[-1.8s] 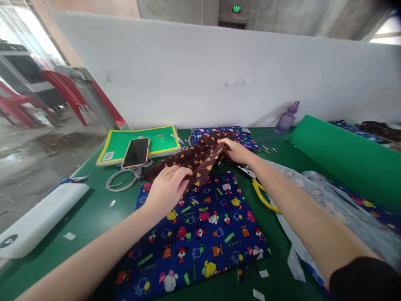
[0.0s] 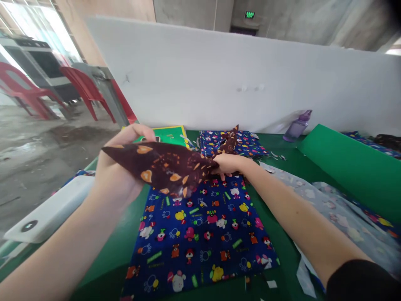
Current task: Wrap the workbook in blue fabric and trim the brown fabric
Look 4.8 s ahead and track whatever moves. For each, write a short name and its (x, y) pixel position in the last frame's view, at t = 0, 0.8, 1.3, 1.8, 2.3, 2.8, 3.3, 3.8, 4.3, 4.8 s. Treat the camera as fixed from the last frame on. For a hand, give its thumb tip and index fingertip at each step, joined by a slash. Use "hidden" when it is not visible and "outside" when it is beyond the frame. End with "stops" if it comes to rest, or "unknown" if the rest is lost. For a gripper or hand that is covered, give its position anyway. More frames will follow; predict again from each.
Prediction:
brown patterned fabric: (188, 167) (199, 153) (203, 157) (204, 157) (205, 156) (205, 158) (205, 152) (206, 150) (206, 154) (205, 151)
left hand: (156, 140)/(152, 143) (189, 187)/(200, 174) (196, 196)/(203, 180) unknown
right hand: (210, 173)/(209, 169) (217, 142)/(210, 141) unknown

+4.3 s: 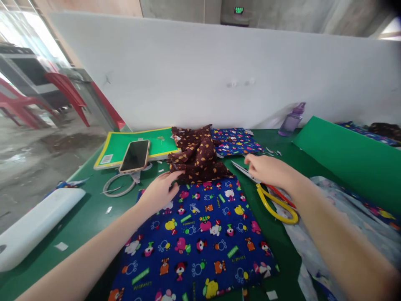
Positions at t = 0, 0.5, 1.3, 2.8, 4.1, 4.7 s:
brown patterned fabric: (197, 156) (194, 153) (190, 157) (193, 166) (190, 147) (195, 157)
red and yellow handled scissors: (262, 185) (260, 184) (259, 184) (254, 141) hidden (228, 129)
left hand: (178, 183)/(184, 173) (169, 168)/(174, 157) (180, 177)/(176, 174) (197, 193)/(198, 183) (195, 179)/(197, 187) (195, 182)/(186, 195)
right hand: (252, 169)/(246, 167) (266, 188)/(270, 183) (267, 196)/(273, 186) (249, 156)/(253, 153) unknown

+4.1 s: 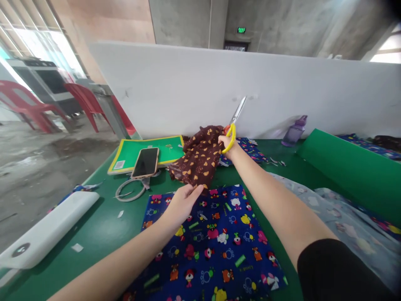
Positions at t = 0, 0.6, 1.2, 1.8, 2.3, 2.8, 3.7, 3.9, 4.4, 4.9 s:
brown patterned fabric: (200, 156) (203, 166) (203, 169) (204, 171) (209, 172) stops
red and yellow handled scissors: hidden (238, 142) (228, 162) (227, 155) (224, 151) (219, 154) (258, 181) (263, 215) (259, 224) (261, 209)
left hand: (205, 187)/(206, 194) (204, 190)/(195, 202) (193, 182)/(197, 189) (195, 183)/(203, 182) (195, 178)/(198, 175) (186, 176)/(190, 171) (205, 214)/(203, 209) (205, 211)/(203, 203) (212, 211)/(204, 214) (207, 204)/(203, 203)

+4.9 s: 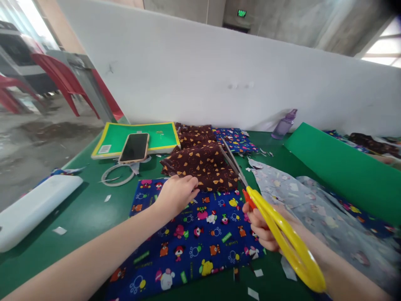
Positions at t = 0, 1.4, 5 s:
red and yellow handled scissors: (249, 191) (222, 210) hidden
left hand: (198, 189)/(194, 188) (199, 184)/(197, 185) (181, 161)/(181, 162)
right hand: (255, 208)/(249, 213) (235, 223)/(230, 250) unknown

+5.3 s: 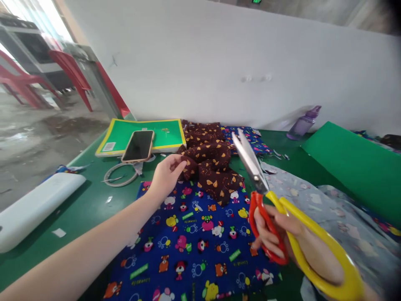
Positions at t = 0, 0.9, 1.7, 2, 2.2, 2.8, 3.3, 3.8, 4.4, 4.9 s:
red and yellow handled scissors: (263, 190) (239, 156) (215, 163) (216, 163) (217, 162) (228, 149) (230, 159) (223, 159) (255, 139) (238, 173)
small brown fabric scrap: hidden hidden hidden hidden hidden (187, 153) (209, 183) (234, 243) (219, 220) (185, 190)
left hand: (187, 162)/(187, 162) (184, 162)/(182, 162) (187, 163)/(183, 164) (185, 163)/(182, 164) (183, 161)/(180, 162) (186, 157)/(184, 155) (209, 190)/(207, 189) (229, 248)/(232, 250) (218, 220)/(218, 223) (185, 204)/(189, 186)
right hand: (270, 215)/(260, 232) (243, 167)/(246, 151) (222, 169)/(221, 156) (223, 169)/(223, 158) (226, 165)/(226, 158) (232, 156)/(237, 149) (227, 174)/(236, 171) (228, 167)/(229, 164) (250, 152)/(258, 150) (230, 187)/(234, 190)

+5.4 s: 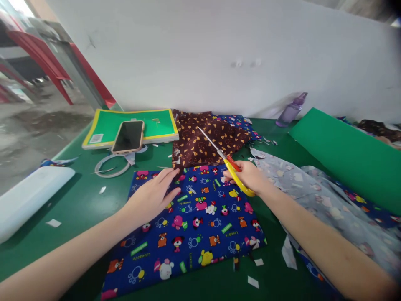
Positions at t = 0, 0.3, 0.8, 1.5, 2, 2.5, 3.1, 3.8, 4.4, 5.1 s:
red and yellow handled scissors: (227, 161) (229, 159) (237, 159) (231, 181) (232, 183) (231, 182) (231, 180) (231, 180) (230, 186) (227, 191)
small brown fabric scrap: (178, 173) (174, 171) (193, 180) (185, 170) (186, 174) (185, 174) (191, 179) (182, 176) (185, 177) (184, 173)
left hand: (179, 187)/(180, 170) (176, 182)/(177, 171) (192, 183)/(185, 173) (189, 172)/(186, 174) (189, 174)/(187, 179) (187, 175)/(185, 180) (190, 177)/(187, 177) (189, 182)/(188, 174) (189, 177)/(188, 176) (189, 177)/(190, 177)
right hand: (223, 173)/(227, 171) (225, 176)/(232, 174) (233, 173)/(236, 163) (233, 196)/(236, 181) (231, 197)/(235, 184) (232, 197)/(233, 181) (230, 195)/(233, 179) (229, 194)/(233, 180) (230, 202)/(233, 185) (228, 206)/(231, 189)

